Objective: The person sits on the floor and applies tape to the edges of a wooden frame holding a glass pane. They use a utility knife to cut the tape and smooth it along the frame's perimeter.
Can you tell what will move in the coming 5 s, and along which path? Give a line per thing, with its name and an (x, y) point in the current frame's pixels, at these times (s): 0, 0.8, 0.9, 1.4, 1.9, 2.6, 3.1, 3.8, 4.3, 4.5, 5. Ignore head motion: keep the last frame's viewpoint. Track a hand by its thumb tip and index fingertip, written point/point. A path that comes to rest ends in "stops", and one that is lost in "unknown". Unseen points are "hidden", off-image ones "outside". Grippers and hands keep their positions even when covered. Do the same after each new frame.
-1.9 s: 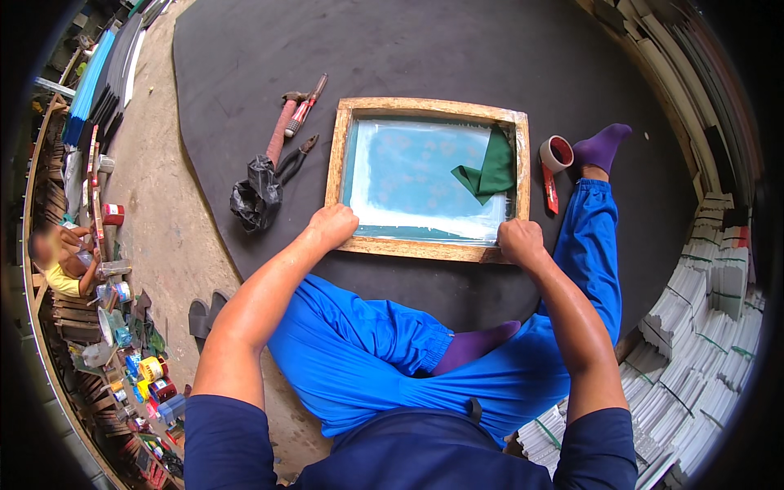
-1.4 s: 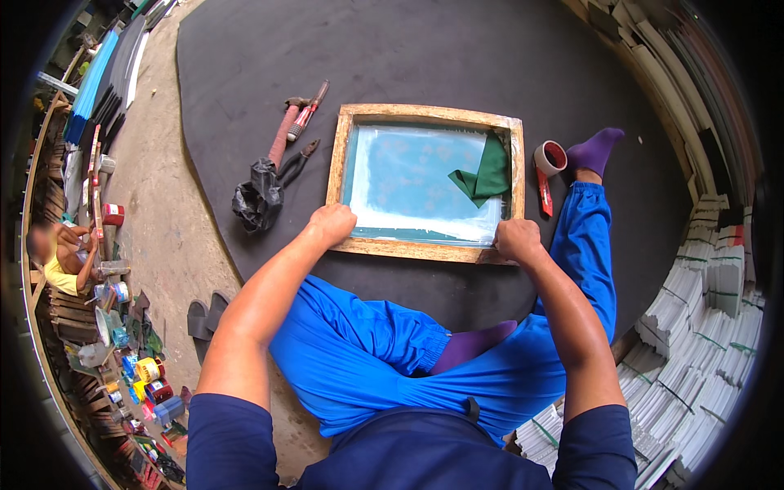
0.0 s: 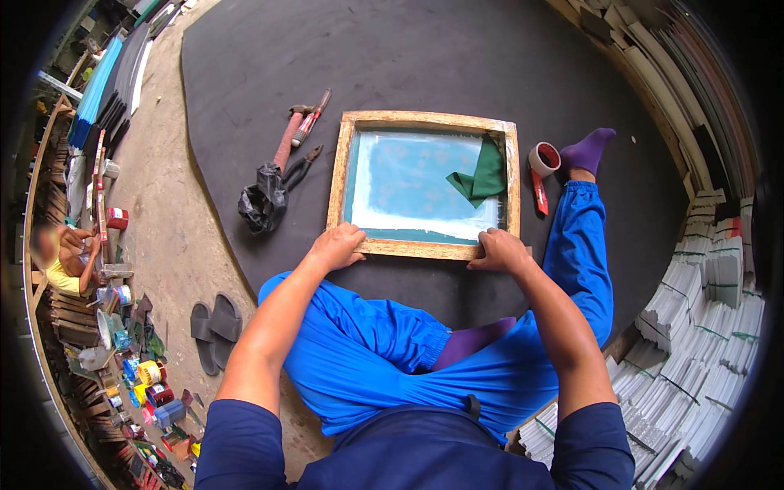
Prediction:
left hand: (363, 259)/(358, 241) (355, 259)/(348, 238) (350, 235)/(339, 222) (340, 230)/(335, 231) (374, 264)/(373, 237) (369, 259)/(361, 238) (333, 226)/(322, 216) (339, 231)/(335, 231) (344, 237)/(332, 220) stops
right hand: (472, 267)/(487, 245) (399, 270)/(411, 239) (380, 270)/(391, 240) (343, 268)/(352, 236) (412, 261)/(436, 241) (465, 267)/(478, 240) (375, 268)/(386, 242) (345, 267)/(352, 243) (351, 260)/(350, 239) (356, 256)/(357, 240) (391, 257)/(396, 243)

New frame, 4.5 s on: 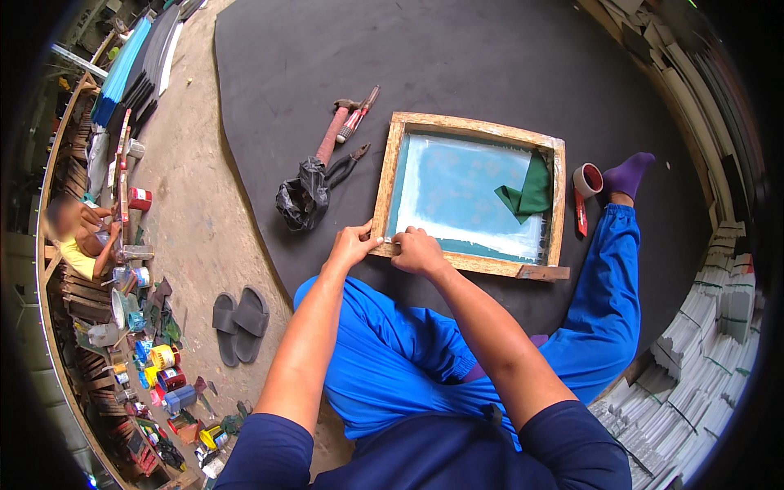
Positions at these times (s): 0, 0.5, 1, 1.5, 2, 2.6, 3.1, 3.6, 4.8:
roll of clear tape with red core: (588, 180) (588, 180) (588, 180) (588, 180) (578, 173) (496, 231) (473, 244) (478, 245) (465, 252)
left hand: (382, 241)/(370, 219) (383, 240)/(367, 218) (405, 265)/(396, 245) (410, 263)/(402, 236) (440, 247)/(430, 230) (473, 192)/(488, 182) (461, 212)/(463, 181) (466, 215)/(466, 181) (452, 238)/(461, 200)
right hand: (395, 259)/(397, 243) (431, 264)/(436, 250) (503, 280)/(523, 259) (552, 216)/(562, 207) (575, 186)/(578, 180) (507, 253)/(506, 230) (495, 267)/(503, 232) (499, 264)/(505, 239) (479, 248)/(488, 226)

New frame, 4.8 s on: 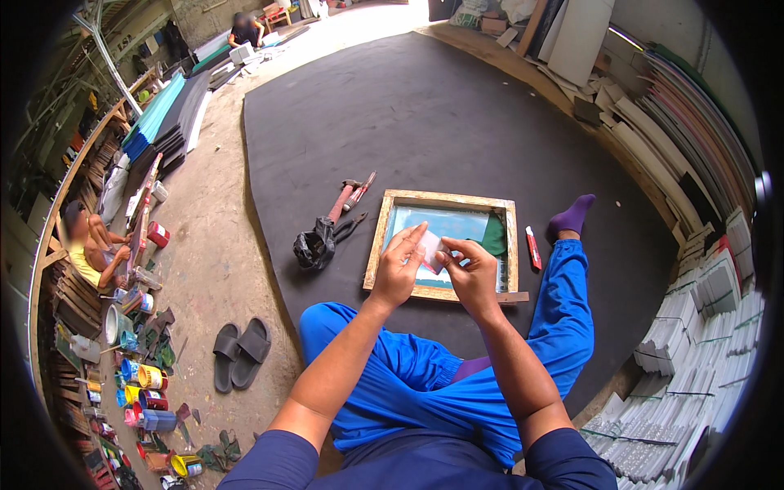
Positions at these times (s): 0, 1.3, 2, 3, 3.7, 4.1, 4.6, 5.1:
roll of clear tape with red core: (429, 251) (425, 247) (429, 239) (415, 240) (420, 249) (426, 245) stops
left hand: (421, 247)/(425, 223) (419, 244)/(423, 223) (420, 235)/(420, 214) (422, 235)/(410, 211) (414, 223)/(408, 235) (415, 216)/(409, 234) (418, 220)/(403, 233) (415, 220)/(402, 232)
right hand: (439, 254)/(444, 238) (437, 249)/(440, 240) (441, 248)/(451, 231) (429, 250)/(430, 253) (431, 261)/(436, 237) (434, 257)/(445, 246) (437, 252)/(443, 233) (444, 249)/(443, 245)

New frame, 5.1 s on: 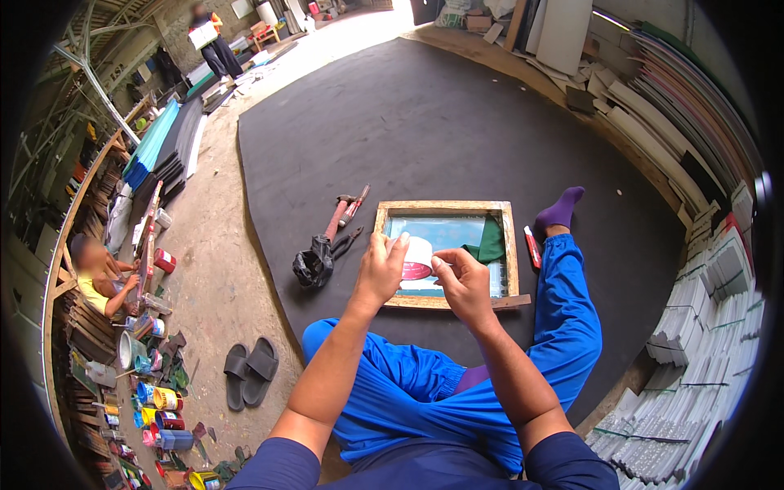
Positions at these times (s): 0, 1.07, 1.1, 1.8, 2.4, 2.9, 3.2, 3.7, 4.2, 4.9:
roll of clear tape with red core: (415, 258) (415, 263) (415, 263) (398, 253) (416, 259) (406, 264) (424, 271) (428, 268) (442, 275) (461, 284)
left hand: (402, 234)/(392, 246) (428, 254)/(396, 248) (428, 254)/(396, 248) (386, 236)/(375, 247) (414, 248)/(391, 248) (382, 248)/(400, 251) (437, 280)/(427, 254) (431, 269)/(424, 253) (426, 259)/(428, 257) (424, 276)/(422, 278)
right hand: (434, 261)/(434, 257) (438, 263)/(440, 267) (438, 263)/(440, 267) (449, 264)/(447, 269) (436, 252)/(438, 259) (442, 252)/(438, 262) (438, 257)/(442, 264) (436, 259)/(440, 263) (437, 288)/(451, 267) (469, 298)/(458, 273)

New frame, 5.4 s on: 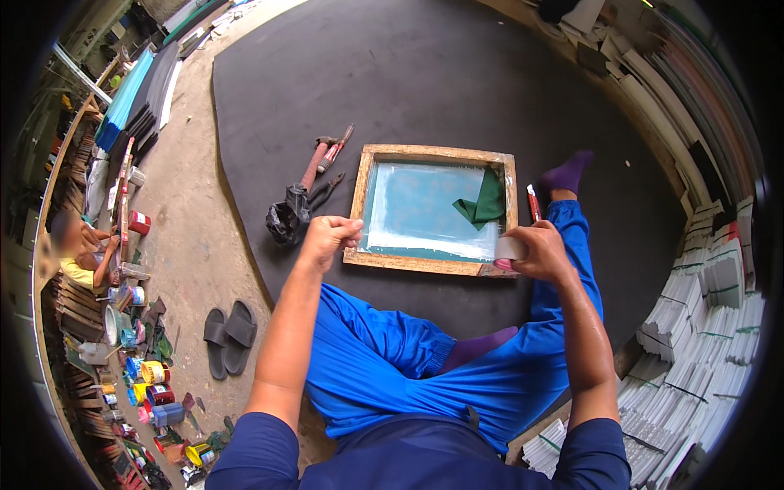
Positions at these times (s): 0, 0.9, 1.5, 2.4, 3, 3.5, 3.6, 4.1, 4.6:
roll of clear tape with red core: (511, 252) (526, 256) (531, 262) (531, 275) (527, 276) (545, 274) (544, 275) (537, 281) (527, 286)
strip of clear tape: (429, 243) (432, 257) (434, 258) (440, 267) stops
left hand: (360, 221)/(360, 226) (352, 245)/(354, 250) (348, 238)/(349, 242) (362, 253)/(360, 255) stops
right hand: (513, 262)/(508, 238) (524, 268)/(529, 248) (522, 275)/(530, 252) (524, 287)/(531, 270) (525, 283)/(524, 273) (520, 275)/(523, 262) (518, 276)/(521, 259) (511, 291)/(510, 267) (516, 265)/(516, 257)

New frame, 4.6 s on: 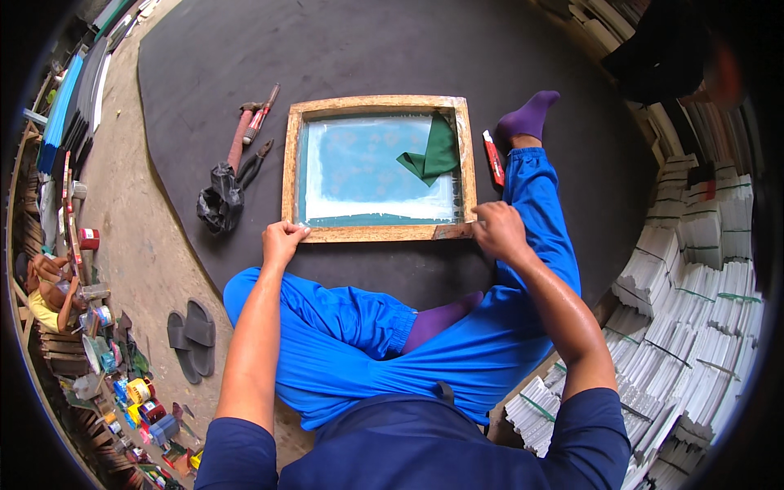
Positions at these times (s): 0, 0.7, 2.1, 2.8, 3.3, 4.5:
roll of clear tape with red core: (491, 244) (476, 253) (476, 253) (476, 253) (476, 253) (491, 157)
red utility knife: (492, 159) (490, 157) (469, 241) (498, 197) (483, 175) (490, 185)
right hand: (477, 222)/(476, 213) (496, 170)/(502, 167) (473, 259)/(477, 230) (504, 210)/(504, 206) (479, 198)/(497, 194) (501, 150)/(505, 150)

